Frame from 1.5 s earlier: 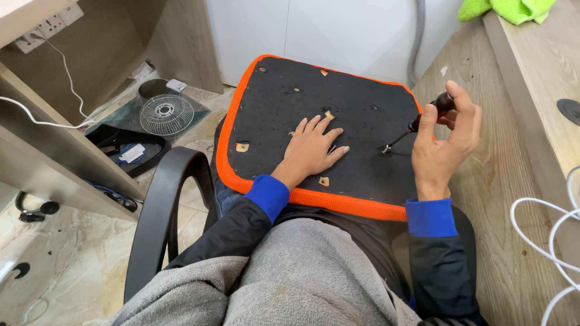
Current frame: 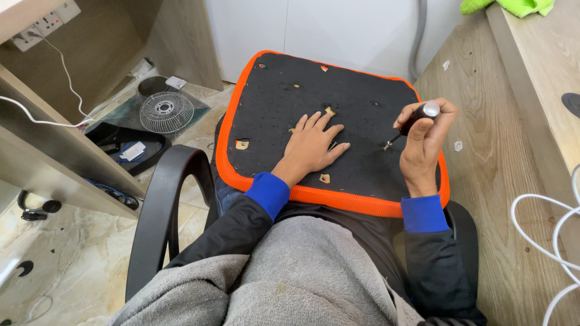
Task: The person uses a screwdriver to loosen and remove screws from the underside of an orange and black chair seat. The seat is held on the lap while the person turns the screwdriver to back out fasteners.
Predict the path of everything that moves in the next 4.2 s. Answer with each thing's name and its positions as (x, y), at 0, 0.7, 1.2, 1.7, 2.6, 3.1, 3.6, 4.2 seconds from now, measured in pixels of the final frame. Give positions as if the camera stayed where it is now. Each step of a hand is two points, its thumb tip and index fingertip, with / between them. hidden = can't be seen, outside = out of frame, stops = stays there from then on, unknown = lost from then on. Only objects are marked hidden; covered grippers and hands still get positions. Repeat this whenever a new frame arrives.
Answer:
red and black screwdriver: (413, 122) (431, 125) (438, 128) (440, 126) (441, 124) stops
left hand: (346, 146)/(340, 126) (346, 146)/(339, 126) (346, 147)/(339, 126) (346, 146)/(340, 126) (362, 160)/(364, 140) (392, 155)/(391, 144) (389, 144)/(393, 139) (388, 145)/(393, 139)
right hand: (425, 124)/(423, 106) (474, 128)/(432, 116) (489, 133)/(444, 120) (485, 131)/(447, 118) (489, 130)/(450, 115) (490, 127)/(447, 113) (484, 126)/(445, 114) (479, 123)/(445, 111)

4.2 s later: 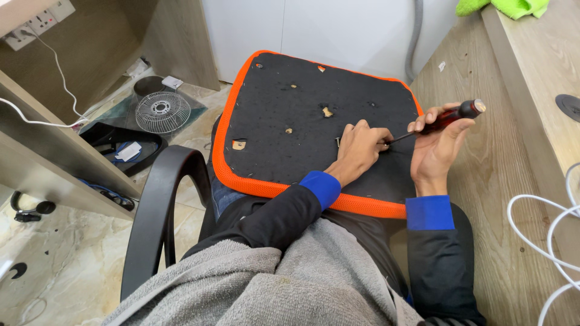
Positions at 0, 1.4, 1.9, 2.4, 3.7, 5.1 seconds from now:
red and black screwdriver: (440, 122) (437, 108) (440, 108) (441, 110) (421, 113) (432, 120)
right hand: (476, 124)/(442, 111) (475, 101)/(437, 95) (477, 104)/(441, 96) (479, 104)/(443, 100) (430, 108)/(452, 84) (438, 105)/(462, 87)

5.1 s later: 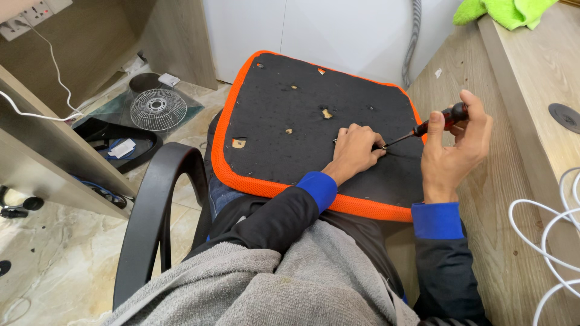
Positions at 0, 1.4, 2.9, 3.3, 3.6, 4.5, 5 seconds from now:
red and black screwdriver: (431, 124) (415, 120) (423, 120) (428, 121) (423, 119) (417, 114) (423, 113)
right hand: (437, 110)/(461, 93) (418, 111)/(438, 90) (435, 113)/(445, 91) (442, 113)/(457, 86) (432, 111)/(454, 83) (420, 107)/(438, 81) (432, 108)/(448, 81)

